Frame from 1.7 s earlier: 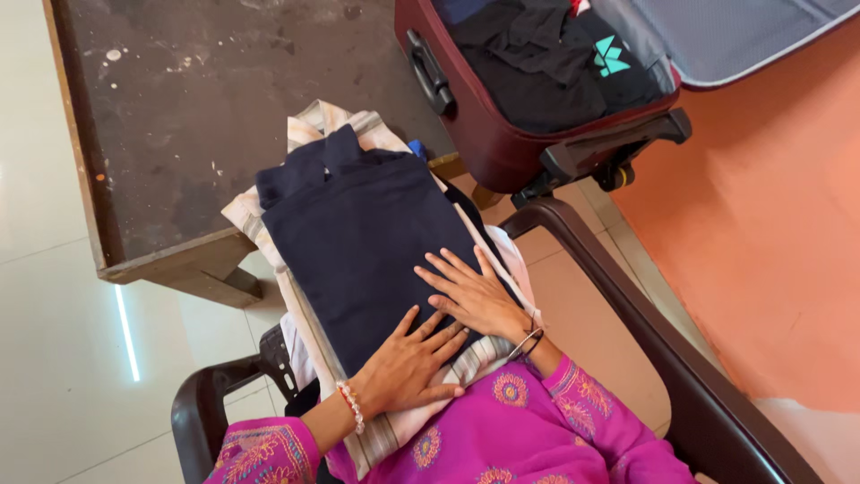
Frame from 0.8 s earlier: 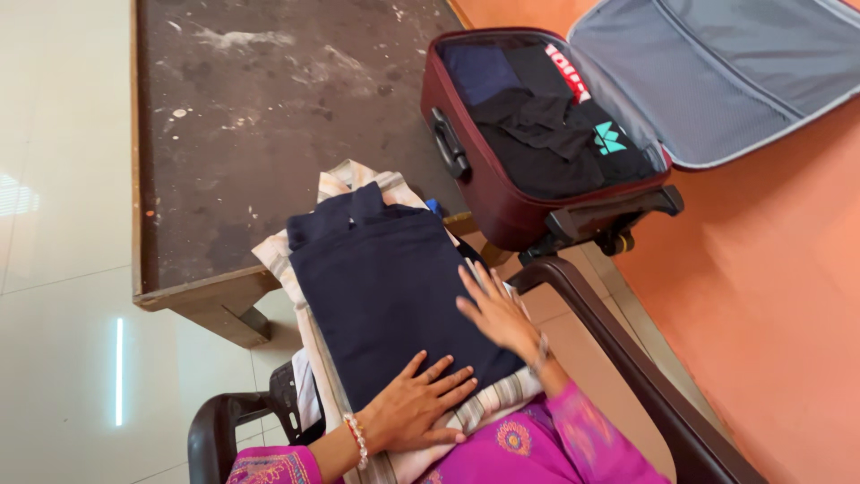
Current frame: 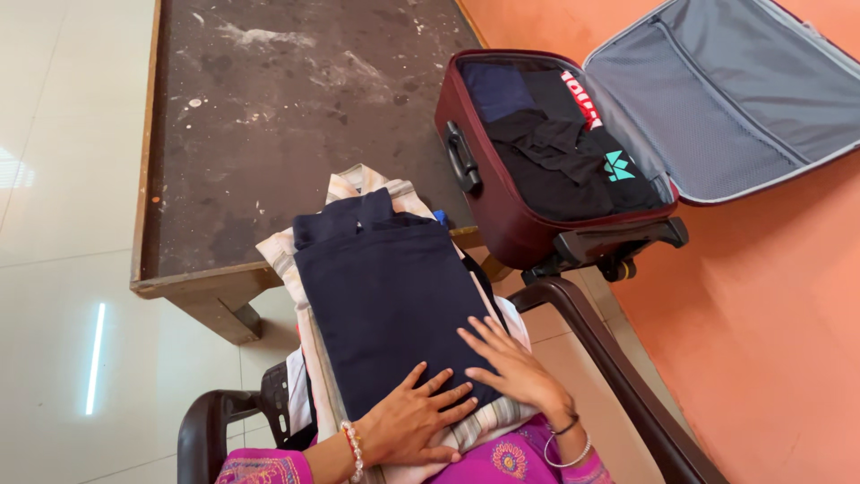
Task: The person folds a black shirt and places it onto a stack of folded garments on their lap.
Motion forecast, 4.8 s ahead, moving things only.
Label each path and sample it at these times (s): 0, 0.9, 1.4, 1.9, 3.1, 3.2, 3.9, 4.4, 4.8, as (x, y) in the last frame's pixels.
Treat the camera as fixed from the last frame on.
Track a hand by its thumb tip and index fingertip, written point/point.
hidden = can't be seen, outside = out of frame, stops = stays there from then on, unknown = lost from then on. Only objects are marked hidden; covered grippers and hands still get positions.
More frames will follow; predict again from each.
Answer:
left hand: (459, 460)/(471, 400) (458, 449)/(472, 394) (447, 444)/(462, 390) (448, 448)/(463, 390) (456, 483)/(468, 419) outside/(471, 442) (333, 255)/(308, 230) (359, 324)/(364, 316) (361, 330)/(364, 322)
right hand: (470, 374)/(462, 331) (497, 352)/(496, 326) (503, 339)/(504, 331) (505, 377)/(517, 363) (304, 367)/(291, 319) (307, 419)/(282, 378) outside/(295, 442) (311, 483)/(303, 445) (311, 481)/(303, 442)

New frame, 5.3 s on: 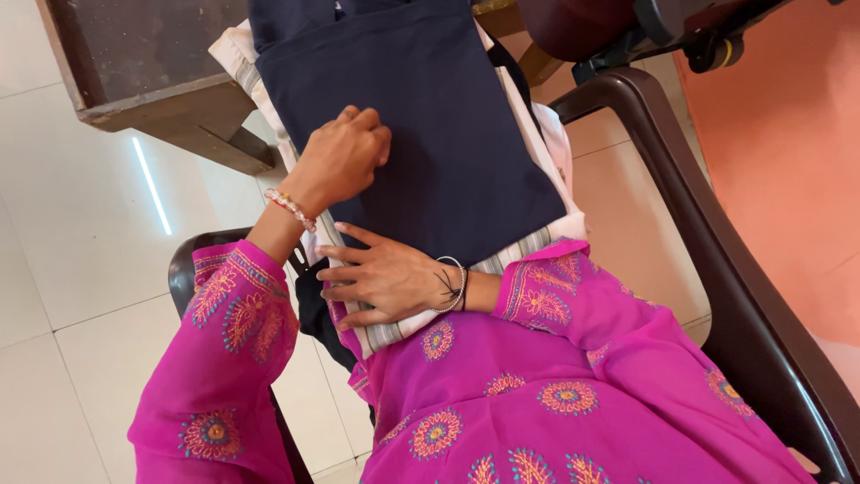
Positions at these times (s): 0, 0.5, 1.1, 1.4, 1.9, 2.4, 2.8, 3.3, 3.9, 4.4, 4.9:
left hand: (372, 157)/(377, 156) (390, 123)/(377, 123) (429, 202)/(427, 202) (427, 199)/(428, 197) (219, 69)/(216, 83) (324, 104)/(295, 57) (294, 112)/(300, 110) (302, 128)/(301, 131) (312, 144)/(317, 141) (321, 166)/(326, 164) (256, 109)/(239, 110)

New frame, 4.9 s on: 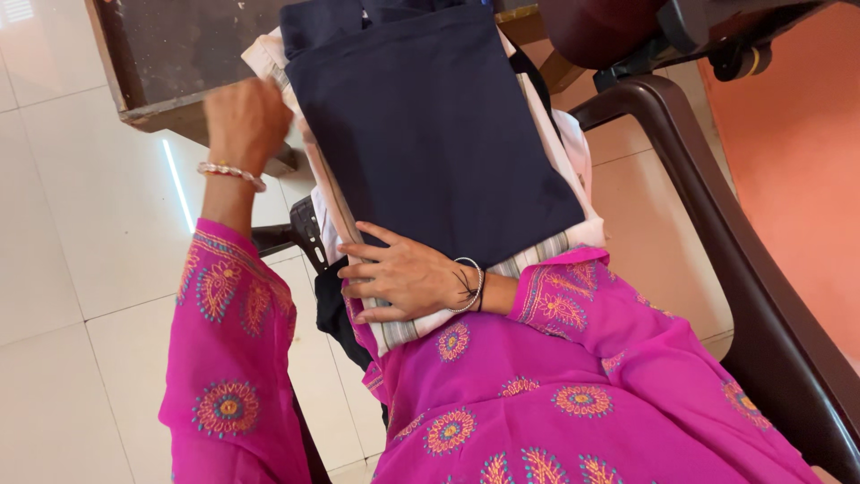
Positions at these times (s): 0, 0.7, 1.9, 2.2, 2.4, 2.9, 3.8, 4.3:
left hand: (281, 108)/(265, 109) (430, 140)/(435, 101) (526, 274)/(541, 213) stops
right hand: (359, 319)/(351, 293) (360, 320)/(352, 290) (504, 46)/(505, 39) (511, 42)/(505, 46) (501, 39)/(511, 56) (511, 45)/(505, 50) (505, 65)/(503, 58) (538, 34)/(538, 34)

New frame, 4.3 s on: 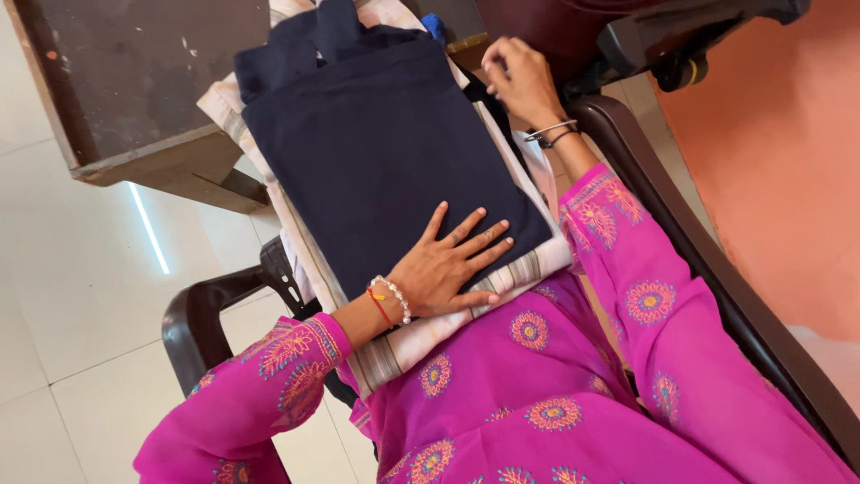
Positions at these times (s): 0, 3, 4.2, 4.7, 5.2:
black button-up shirt: hidden hidden (409, 89) (474, 29) (393, 138)
left hand: (498, 299)/(509, 240) (361, 214)/(258, 117) (321, 172)/(287, 138) (416, 155)/(426, 112) (386, 220)/(394, 181)

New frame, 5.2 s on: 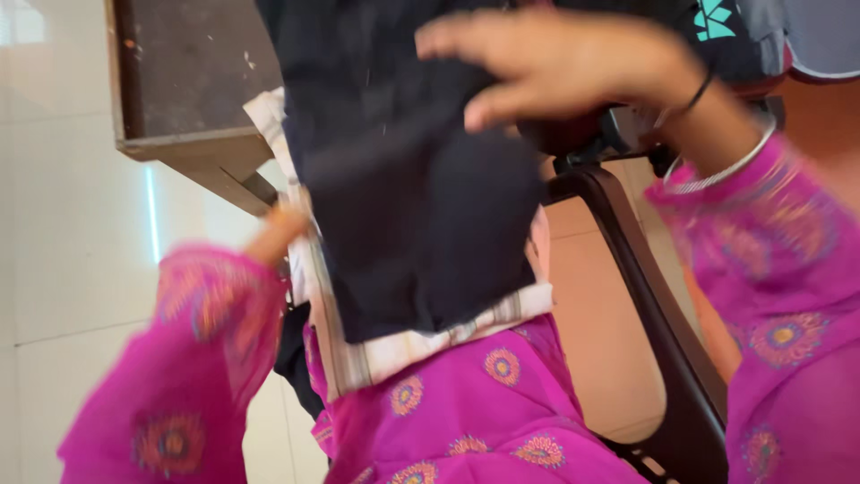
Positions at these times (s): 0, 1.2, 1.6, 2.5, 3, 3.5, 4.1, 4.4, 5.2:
black button-up shirt: (403, 148) (407, 154) (408, 181) (402, 187) (410, 180) stops
left hand: (382, 223)/(397, 187) (371, 346)/(362, 338) (390, 301)/(393, 253) (425, 297)/(427, 287) (435, 316)/(442, 307) (436, 315)/(448, 306) (438, 318)/(444, 312) (437, 317)/(450, 306) (388, 215)/(379, 199)

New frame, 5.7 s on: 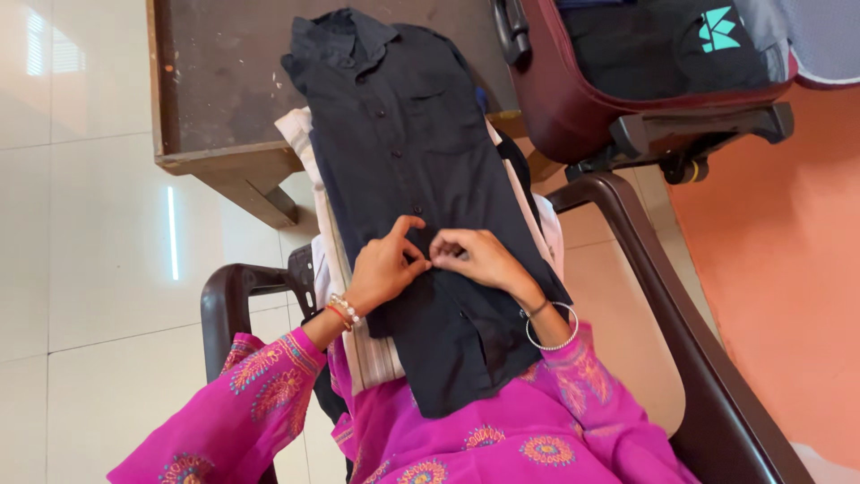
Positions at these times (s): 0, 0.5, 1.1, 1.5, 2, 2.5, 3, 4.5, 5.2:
left hand: (429, 262)/(419, 224) (431, 260)/(419, 233) (421, 239)/(403, 213) (410, 230)/(388, 199) (409, 225)/(399, 211) (402, 212)/(400, 215) (403, 219)/(399, 226) (367, 311)/(432, 281) (420, 323)/(458, 314)
right hand: (435, 260)/(435, 253) (441, 259)/(456, 249) (444, 267)/(437, 256) (430, 243)/(422, 232) (418, 222)/(415, 212) (412, 219)/(415, 215) (414, 225)/(418, 221) (507, 281)/(530, 259) (519, 298)/(534, 267)

